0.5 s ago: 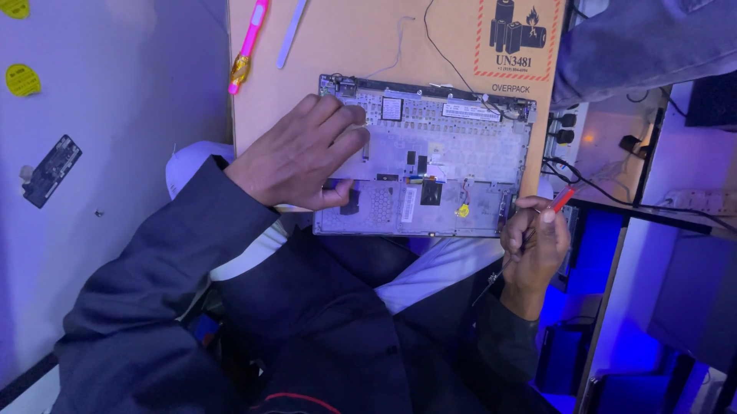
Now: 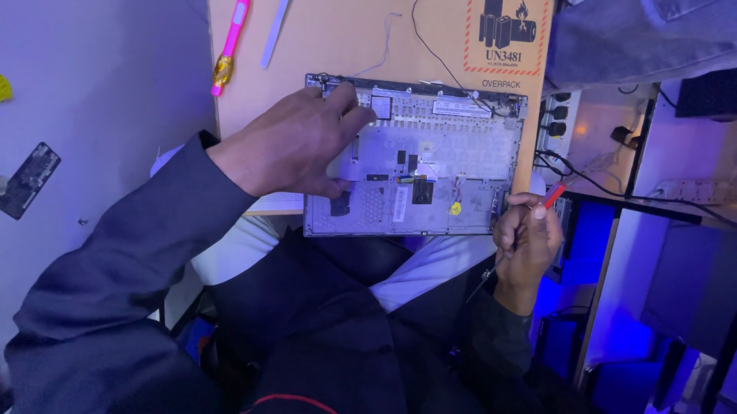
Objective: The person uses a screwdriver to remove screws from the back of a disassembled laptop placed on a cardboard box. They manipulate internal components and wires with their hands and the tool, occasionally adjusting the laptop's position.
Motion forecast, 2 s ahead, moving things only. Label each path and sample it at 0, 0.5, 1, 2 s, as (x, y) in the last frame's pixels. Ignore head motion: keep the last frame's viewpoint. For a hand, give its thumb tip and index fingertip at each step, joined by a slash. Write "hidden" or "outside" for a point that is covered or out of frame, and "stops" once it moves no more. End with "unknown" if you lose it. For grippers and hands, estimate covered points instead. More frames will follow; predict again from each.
left hand: (342, 184)/(358, 122) (339, 194)/(367, 116) (354, 187)/(362, 122) (378, 190)/(405, 117)

